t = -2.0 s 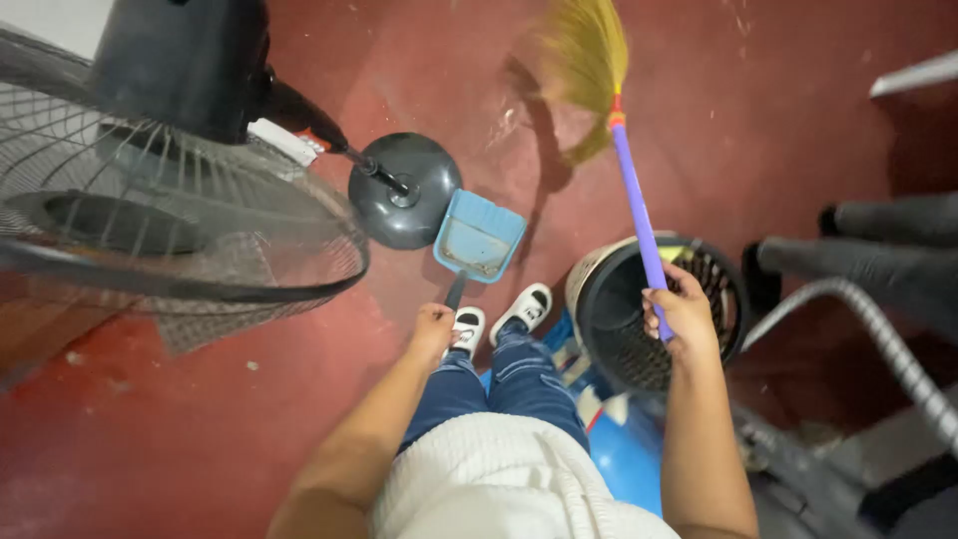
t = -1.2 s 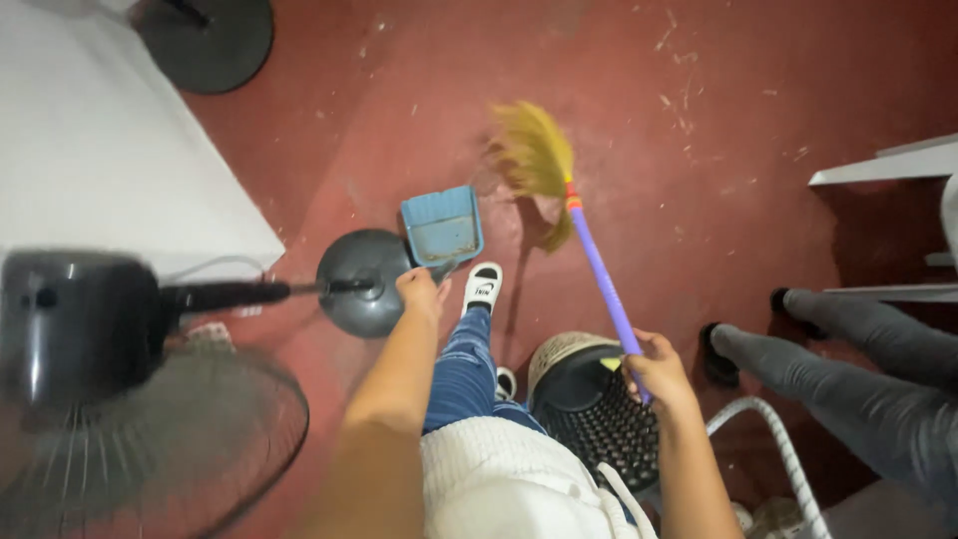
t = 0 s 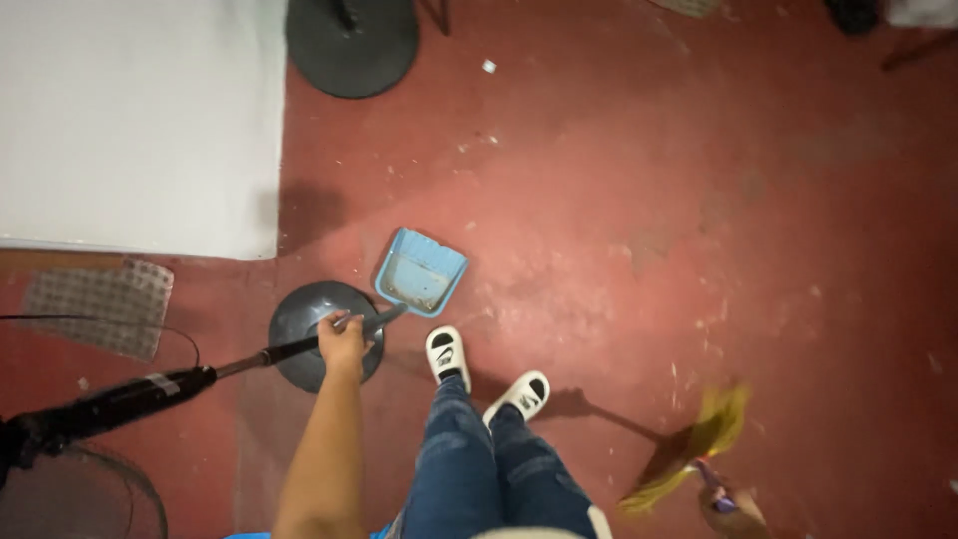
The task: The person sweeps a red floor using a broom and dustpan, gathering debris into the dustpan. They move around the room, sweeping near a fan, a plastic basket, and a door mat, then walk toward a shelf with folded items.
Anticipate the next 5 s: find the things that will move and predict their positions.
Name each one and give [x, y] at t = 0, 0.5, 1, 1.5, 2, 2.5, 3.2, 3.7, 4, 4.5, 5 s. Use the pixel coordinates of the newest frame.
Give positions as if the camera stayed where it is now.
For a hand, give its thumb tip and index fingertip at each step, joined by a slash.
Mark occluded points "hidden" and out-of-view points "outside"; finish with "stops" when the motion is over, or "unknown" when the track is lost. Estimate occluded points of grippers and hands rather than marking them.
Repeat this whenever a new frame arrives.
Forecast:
yellow broom with purple handle: [699, 466] [623, 207] [473, 128] [490, 162] [565, 161] [429, 221] [573, 168] [420, 248] [547, 145] [492, 244] [474, 205]
blue dustpan with black handle: [419, 275] [379, 238] [370, 219] [368, 223] [370, 232] [366, 233] [376, 252] [376, 259] [381, 253] [387, 268] [388, 273]
small white paper scrap: [488, 66] [488, 66] [443, 104] [373, 164] [398, 207] [398, 207] [398, 207] [375, 246] [363, 268] [368, 282] [369, 284]
left hand: [360, 315]/[346, 313] [325, 285]/[312, 281] [304, 275]/[296, 272] [313, 277]/[310, 272] [327, 281]/[324, 276] [321, 284]/[320, 280] [330, 305]/[329, 299] [327, 309]/[325, 301] [339, 329]/[337, 314] [355, 333]/[353, 322] [344, 344]/[344, 332]
right hand: [691, 462]/[687, 461] [596, 245]/[606, 247] [508, 236]/[514, 223] [596, 304]/[605, 293] [553, 255]/[575, 245] [551, 334]/[553, 319] [573, 272]/[581, 267] [570, 337]/[555, 320] [660, 297]/[661, 281] [534, 373]/[545, 352] [618, 334]/[611, 314]

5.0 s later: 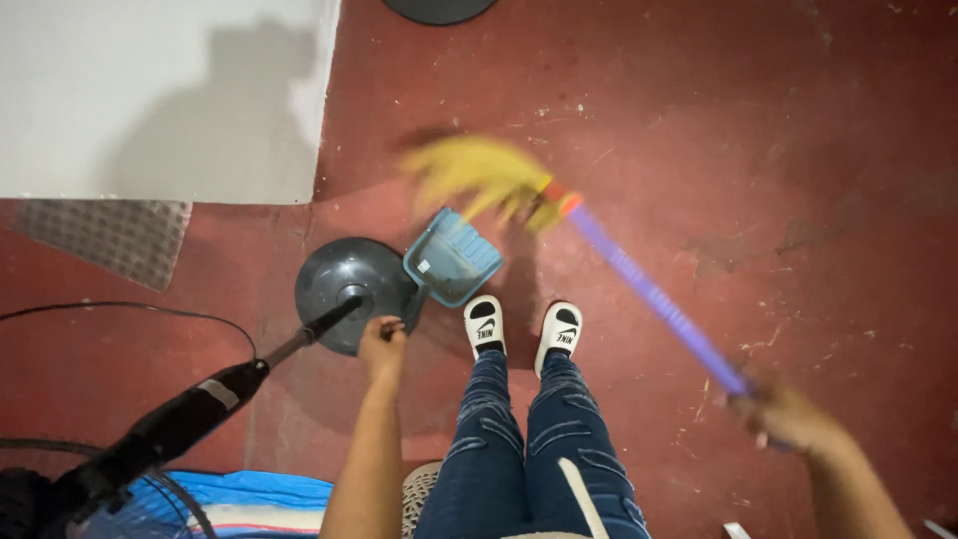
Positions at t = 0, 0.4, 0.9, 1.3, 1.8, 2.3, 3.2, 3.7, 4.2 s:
yellow broom with purple handle: [573, 208] [657, 188] [564, 290] [788, 152] [547, 303] [596, 253] [437, 319] [511, 294] [496, 316]
blue dustpan with black handle: [451, 260] [457, 269] [469, 292] [476, 333] [474, 348] [471, 353] [442, 397] [437, 404] [437, 410]
small white paper scrap: [424, 265] [427, 274] [441, 313] [452, 344] [456, 363] [453, 365] [427, 410] [421, 413] [421, 418]
left hand: [395, 334]/[396, 321] [399, 335]/[401, 326] [412, 346]/[412, 334] [442, 434]/[440, 423] [447, 397]/[441, 390] [444, 425]/[440, 415] [400, 484]/[390, 477] [405, 500]/[399, 491] [404, 505]/[398, 490]
right hand: [729, 404]/[715, 372] [667, 324]/[678, 289] [749, 443]/[737, 409] [837, 288]/[842, 274] [644, 433]/[634, 387] [833, 412]/[811, 362] [544, 414]/[533, 375] [696, 451]/[685, 411] [569, 423]/[561, 400]

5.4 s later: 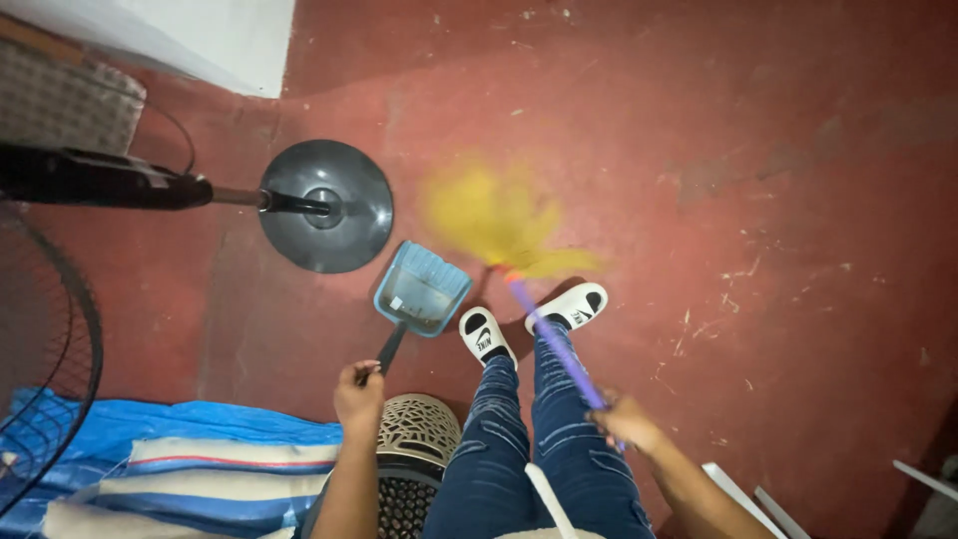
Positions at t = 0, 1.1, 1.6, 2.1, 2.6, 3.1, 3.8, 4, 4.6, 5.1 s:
yellow broom with purple handle: [515, 280] [812, 342] [770, 144] [702, 75] outside outside outside outside outside outside
blue dustpan with black handle: [421, 292] [537, 108] [552, 45] [547, 32] [525, 9] outside outside outside outside outside
small white paper scrap: [395, 302] [508, 119] [526, 54] [521, 39] [497, 19] outside outside [341, 5] [335, 13] [335, 4]
left hand: [374, 371]/[373, 365] [465, 211]/[468, 201] [504, 96]/[500, 98] [496, 78]/[501, 76] [450, 81]/[451, 70] [339, 40]/[334, 34] [322, 52]/[317, 45] [317, 66]/[310, 58] [317, 74]/[310, 68] [309, 62]/[301, 57]
right hand: [588, 416]/[592, 385] [831, 369]/[835, 379] [723, 199]/[725, 197] [765, 225]/[766, 203] [879, 162]/[877, 146] [681, 14]/outside outside outside outside outside

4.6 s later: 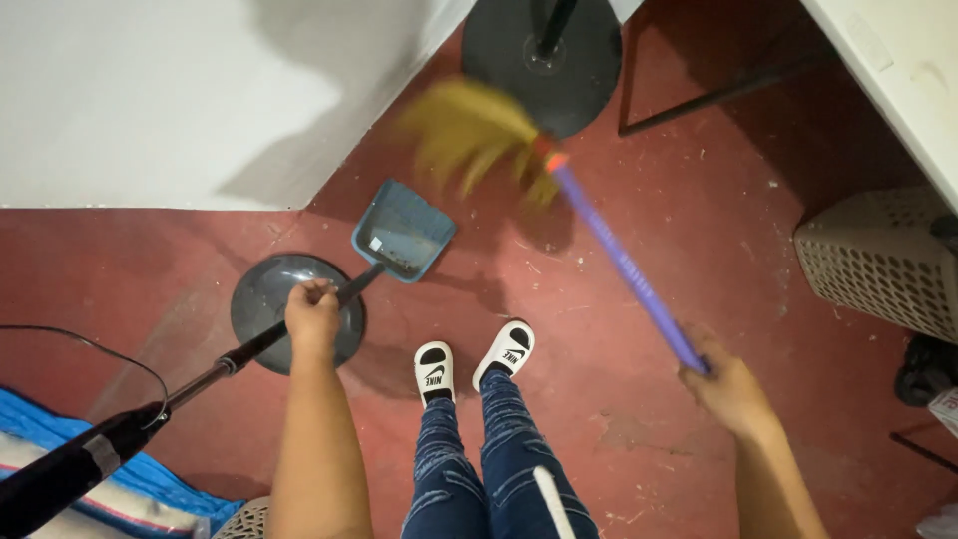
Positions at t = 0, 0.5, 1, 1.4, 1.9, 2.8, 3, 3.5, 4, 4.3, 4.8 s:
yellow broom with purple handle: [557, 165] [546, 159] [510, 39] [505, 106] [487, 131] [454, 181] [447, 218] [498, 79] [426, 281] [491, 173] [449, 261]
blue dustpan with black handle: [401, 234] [401, 235] [397, 228] [393, 231] [394, 229] [376, 265] [374, 264] [377, 268] [379, 284] [372, 284] [387, 317]
small white paper scrap: [374, 244] [376, 245] [370, 239] [366, 240] [368, 239] [364, 288] [362, 287] [365, 290] [364, 299] [359, 306] [370, 338]
left hand: [331, 292]/[328, 284] [328, 288]/[323, 280] [324, 290]/[320, 277] [326, 284]/[322, 272] [330, 288]/[323, 281] [315, 342]/[308, 337] [319, 342]/[314, 336] [333, 340]/[325, 334] [343, 337]/[333, 327] [336, 355]/[332, 344] [339, 379]/[330, 373]
right hand: [676, 367]/[676, 329] [602, 285]/[603, 252] [582, 225]/[586, 203] [651, 244]/[648, 208] [551, 251]/[559, 232] [507, 287]/[515, 267] [576, 328]/[563, 293] [570, 261]/[572, 237] [593, 369]/[580, 339] [662, 364]/[658, 321] [523, 377]/[521, 348]

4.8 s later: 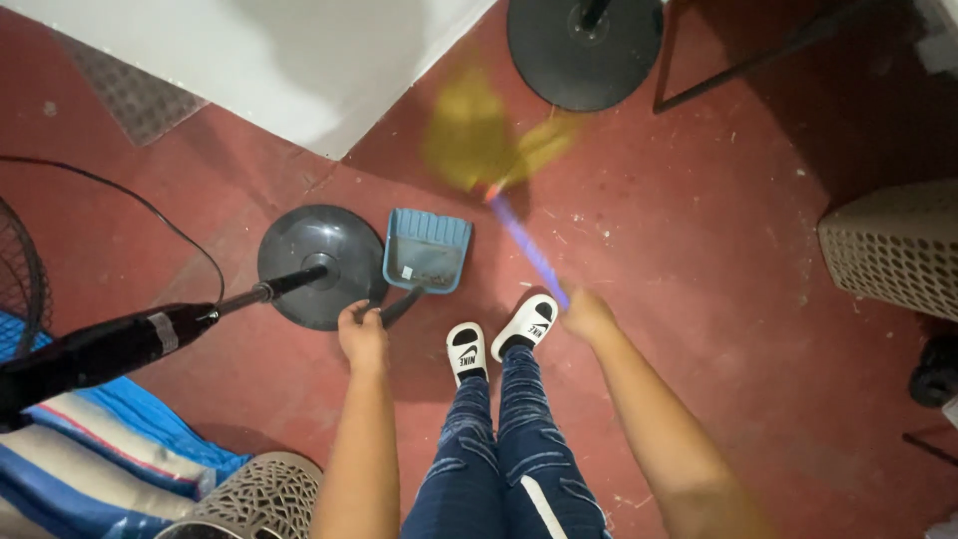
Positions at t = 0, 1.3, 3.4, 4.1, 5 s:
yellow broom with purple handle: [494, 196] [502, 276] outside [743, 258] [740, 149]
blue dustpan with black handle: [425, 253] [429, 276] [622, 246] [606, 211] [601, 177]
small white paper scrap: [407, 273] [406, 285] [594, 254] hidden [577, 189]
left hand: [374, 310]/[366, 303] [376, 330]/[371, 321] [559, 286]/[553, 268] [597, 246]/[587, 222] [617, 206]/[607, 181]
right hand: [561, 314]/[559, 289] [618, 409]/[612, 373] outside [690, 278]/[696, 278] [768, 282]/[788, 262]

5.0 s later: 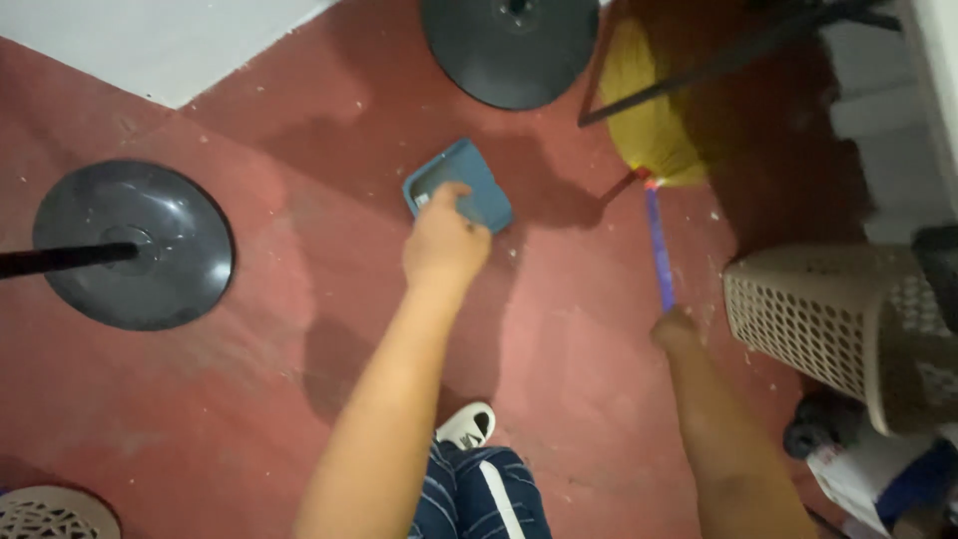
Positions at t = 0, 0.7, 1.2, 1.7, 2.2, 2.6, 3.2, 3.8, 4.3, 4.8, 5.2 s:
yellow broom with purple handle: [650, 184] [774, 276] [580, 285] [658, 337] [551, 344] [479, 365] [641, 423] [633, 427] outside [704, 409] [670, 415]
blue dustpan with black handle: [457, 187] [536, 301] [535, 325] [500, 345] [413, 330] [411, 341] [488, 362] [546, 398] [627, 413] [645, 425] [618, 398]
small white paper scrap: [422, 199] hidden hidden [465, 341] [373, 325] [383, 325] [456, 352] [520, 385] [603, 402] [621, 417] [594, 391]
left hand: [472, 230]/[467, 195] [516, 355]/[504, 312] [519, 365]/[503, 325] [451, 387]/[440, 346] [366, 375]/[357, 330] [360, 365]/[356, 329] [410, 406]/[412, 372] [482, 438]/[487, 400] [553, 455]/[553, 421] [604, 469]/[597, 452] [571, 422]/[562, 386]
right hand: [660, 335]/[683, 315] [804, 516]/[804, 517] [593, 463]/[602, 449] outside [527, 488]/[527, 483] outside [557, 526]/[562, 529] outside outside [634, 490]/[652, 484] outside

